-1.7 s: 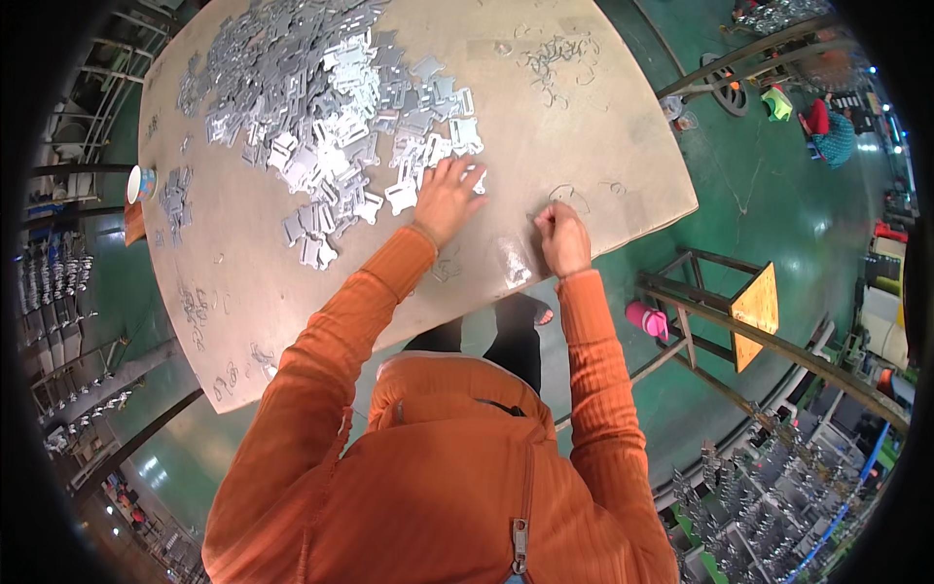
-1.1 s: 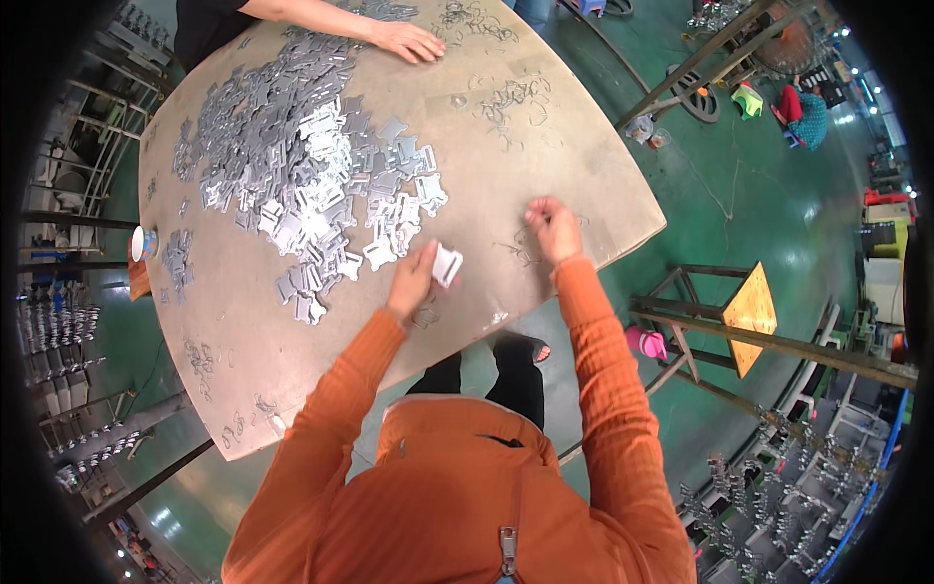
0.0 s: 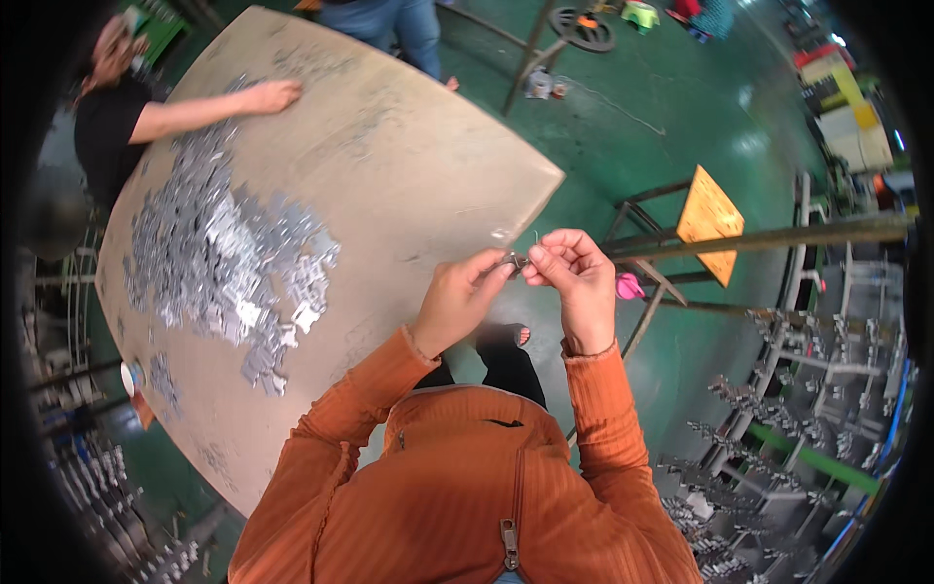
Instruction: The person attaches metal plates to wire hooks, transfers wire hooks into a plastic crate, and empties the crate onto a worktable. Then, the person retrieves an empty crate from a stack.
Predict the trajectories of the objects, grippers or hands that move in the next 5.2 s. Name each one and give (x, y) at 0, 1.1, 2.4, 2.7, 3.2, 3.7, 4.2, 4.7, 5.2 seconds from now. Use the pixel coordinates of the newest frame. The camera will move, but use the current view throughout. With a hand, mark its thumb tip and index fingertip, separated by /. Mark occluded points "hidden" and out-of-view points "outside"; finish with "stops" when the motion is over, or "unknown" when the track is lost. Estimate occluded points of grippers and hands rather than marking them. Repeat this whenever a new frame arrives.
slotted metal plate: (511, 264) (743, 282) (741, 303) (741, 303) (744, 305) (746, 309) (741, 311) stops
left hand: (507, 271)/(509, 262) (738, 283)/(735, 284) (736, 309)/(734, 311) (736, 311)/(735, 312) (734, 314)/(737, 313) (734, 316)/(738, 315) (736, 317)/(736, 317) stops
right hand: (537, 249)/(543, 240) (752, 314)/(754, 324) (750, 320)/(742, 323) stops

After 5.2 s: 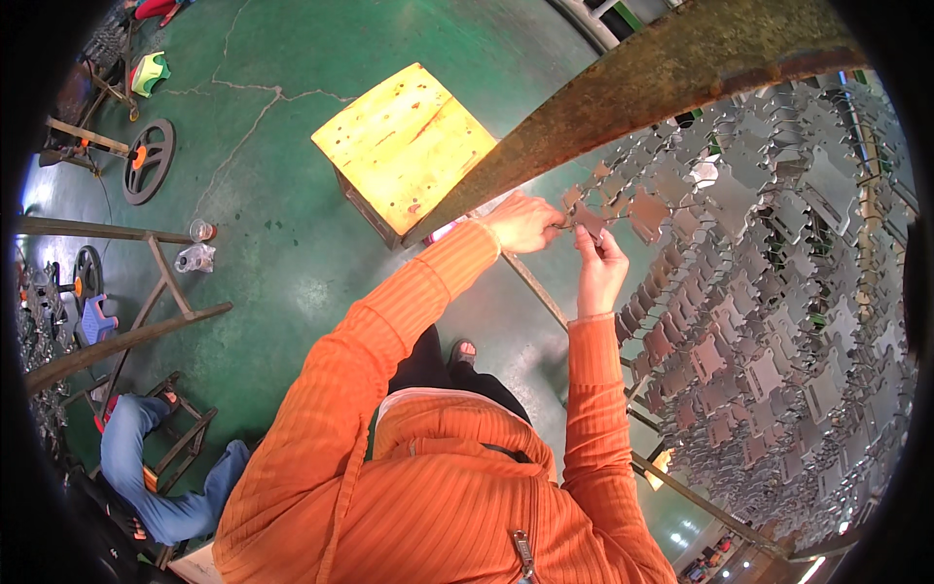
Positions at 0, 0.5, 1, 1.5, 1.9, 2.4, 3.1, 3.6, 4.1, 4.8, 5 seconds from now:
slotted metal plate: (554, 233) (551, 231) (550, 200) hidden hidden hidden hidden hidden hidden hidden hidden
left hand: (553, 234)/(550, 228) (540, 239)/(547, 217) (485, 346)/(479, 329) (490, 479)/(480, 468) (459, 558)/(448, 553) (400, 581)/outside outside outside (395, 581)/outside outside outside
right hand: (579, 229)/(581, 233) (581, 235)/(590, 231) (500, 329)/(504, 309) (448, 416)/(442, 410) (362, 516)/(354, 514) (324, 524)/(317, 522) outside outside outside outside outside

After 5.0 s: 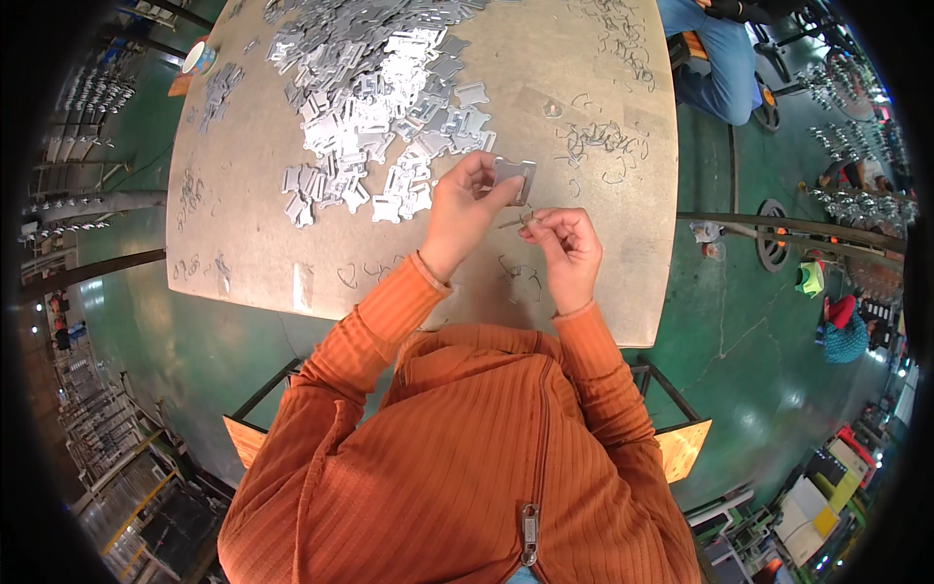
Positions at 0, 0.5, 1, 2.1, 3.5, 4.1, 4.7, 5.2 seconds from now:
slotted metal plate: (512, 222) (501, 202) (490, 182) (508, 216) (516, 194) hidden hidden hidden
slotted metal plate: (512, 181) (507, 166) (487, 166) (531, 198) (532, 182) hidden hidden hidden
slotted metal plate: hidden hidden hidden hidden (511, 151) (492, 77) (480, 100) (489, 156)
wire hook: hidden hidden hidden hidden hidden hidden (566, 65) (532, 111)
left hand: (517, 183)/(506, 173) (505, 174)/(502, 160) (478, 171)/(482, 162) (501, 204)/(507, 185) (517, 172)/(524, 143) (476, 88)/(480, 75) (460, 111)/(457, 89) (494, 164)/(495, 136)
right hand: (536, 226)/(544, 222) (563, 172)/(565, 168) (567, 163)/(571, 160) (558, 205)/(578, 203) (547, 189)/(560, 190) (588, 97)/(584, 94) (570, 74)/(586, 65) (541, 118)/(567, 102)

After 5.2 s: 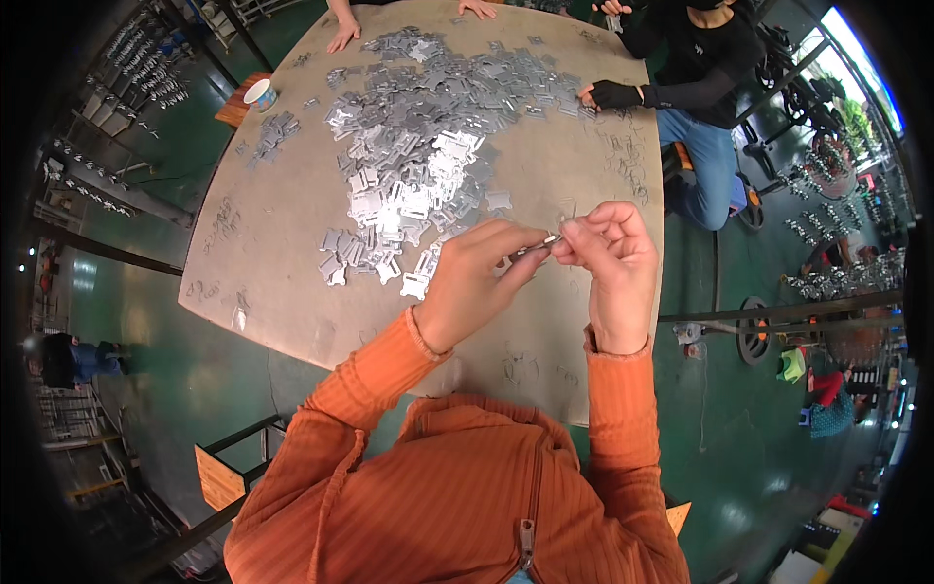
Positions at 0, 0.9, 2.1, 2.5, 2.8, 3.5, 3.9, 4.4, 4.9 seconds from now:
slotted metal plate: hidden (538, 287) (559, 276) hidden hidden hidden hidden (587, 302) (556, 260)
slotted metal plate: hidden (561, 280) (560, 271) hidden hidden hidden hidden (579, 294) (542, 259)
slotted metal plate: (533, 248) (590, 273) (565, 265) (562, 241) (568, 243) (587, 252) (597, 257) (560, 284) (518, 256)
slotted metal plate: hidden hidden (576, 208) (567, 188) (558, 179) (524, 144) (572, 158) (508, 230) (444, 224)
wire hook: (568, 220) (613, 260) (579, 254) (580, 231) hidden hidden hidden (536, 275) (492, 257)
left hand: (535, 254)/(539, 235) (469, 239)/(462, 217) (569, 213)/(557, 187) (566, 198)/(552, 169) (541, 195)/(524, 164) (524, 141)/(517, 115) (580, 174)/(569, 136) (490, 243)/(470, 199) (446, 237)/(410, 208)
right hand: (573, 226)/(590, 216) (605, 281)/(633, 281) (580, 265)/(598, 272) (578, 247)/(595, 250) (561, 251)/(570, 248) (607, 385)/(614, 362) (553, 530)/(565, 519) (577, 274)/(584, 261) (595, 263)/(595, 258)

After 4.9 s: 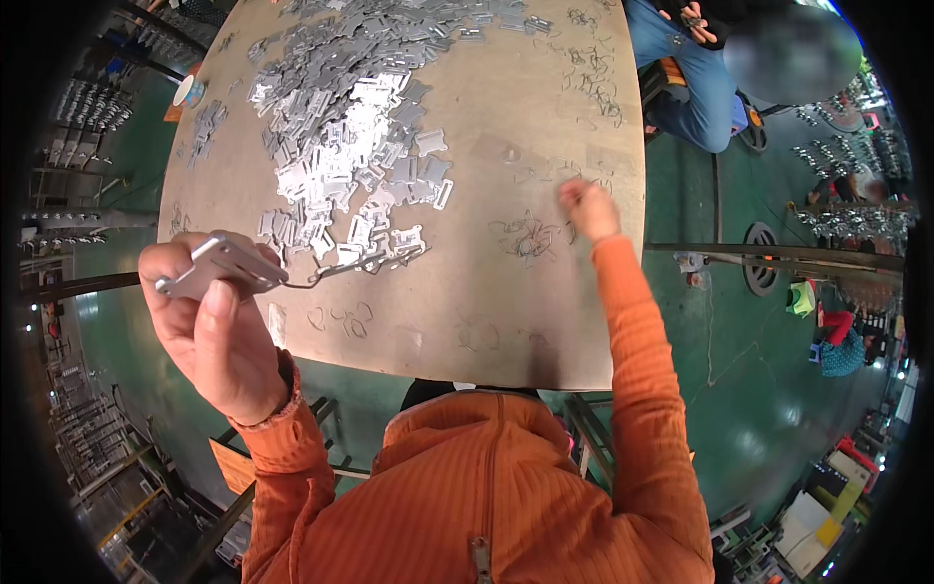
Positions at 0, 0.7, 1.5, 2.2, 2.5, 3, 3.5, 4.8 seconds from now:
slotted metal plate: (406, 258) hidden hidden (284, 376) (307, 395) (360, 399) (367, 366) hidden
slotted metal plate: (382, 261) hidden hidden (290, 356) (316, 379) (368, 387) (377, 353) (322, 212)
slotted metal plate: (341, 269) hidden hidden (294, 329) (328, 362) (380, 360) (390, 322) (325, 175)
slotted metal plate: (223, 267) (315, 215) (318, 219) (296, 267) (352, 311) (405, 309) (419, 263) (329, 102)
slotted metal plate: hidden hidden hidden (417, 236) (415, 204) (414, 64) (430, 10) outside
wire hook: hidden hidden hidden (286, 369) (311, 389) hidden hidden hidden
wire hook: (371, 264) hidden hidden (292, 352) (321, 376) hidden hidden hidden
wire hook: (301, 282) hidden hidden (294, 308) (337, 344) hidden hidden hidden
wire hook: hidden (453, 176) (321, 215) (296, 224) (370, 282) (437, 266) (473, 146) (338, 33)
left hand: (215, 291)/(187, 262) (312, 233)/(278, 213) (335, 220)/(305, 214) (424, 242)/(422, 222) (423, 238)/(433, 222) (390, 100)/(408, 74) (391, 42)/(444, 36) outside
right hand: (560, 203)/(559, 196) (464, 178)/(470, 170) (300, 171)/(343, 139) (295, 213)/(350, 151) (393, 294)/(504, 290) (470, 268)/(546, 276) (491, 203)/(559, 243) (497, 202)/(499, 198)

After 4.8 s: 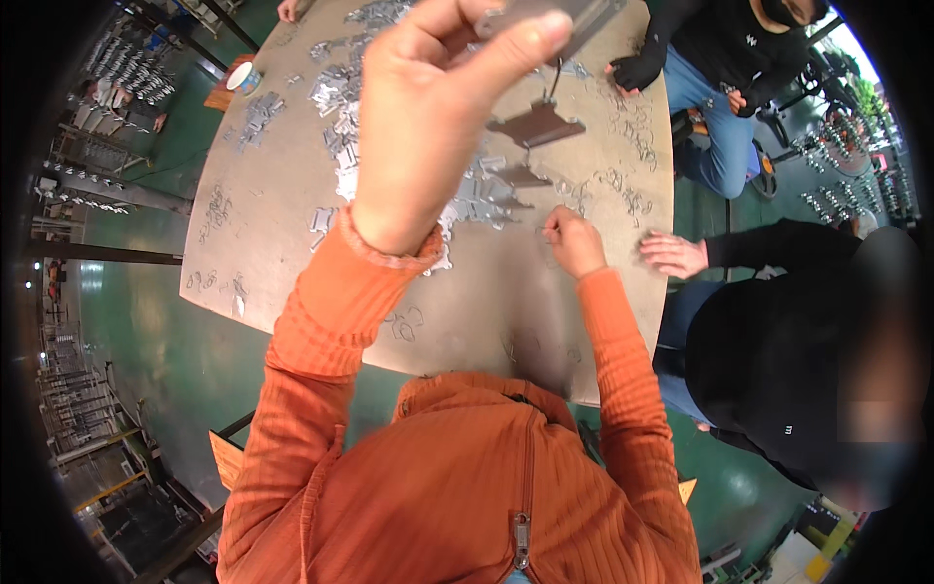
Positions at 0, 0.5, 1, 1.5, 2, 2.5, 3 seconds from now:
slotted metal plate: hidden (485, 282) (459, 330) (464, 294) (479, 281) (510, 329) (567, 184)
slotted metal plate: (511, 203) (505, 250) (479, 324) (481, 288) (492, 274) (526, 314) (572, 173)
slotted metal plate: (520, 177) (539, 191) (512, 305) (516, 269) (515, 253) (550, 287) (577, 157)
slotted metal plate: (536, 126) (544, 167) (555, 234) (570, 224) (554, 207) (586, 239) (588, 122)
slotted metal plate: (562, 20) (568, 69) (659, 90) (683, 104) (626, 114) (647, 148) (609, 37)
slotted metal plate: hidden hidden hidden hidden (553, 2) outside hidden
wire hook: (555, 80) (578, 116) (614, 180) (631, 182) (597, 171) (621, 200) (596, 89)
wire hook: hidden outside (728, 23) (756, 53) (713, 29) (713, 69) hidden
left hand: (567, 26)/(545, 24) (570, 102)/(552, 97) (531, 119)/(539, 89) (480, 198)/(456, 180) (537, 10)/(540, 10) outside unknown
right hand: (551, 230)/(553, 226) (668, 2)/(681, 1) unknown

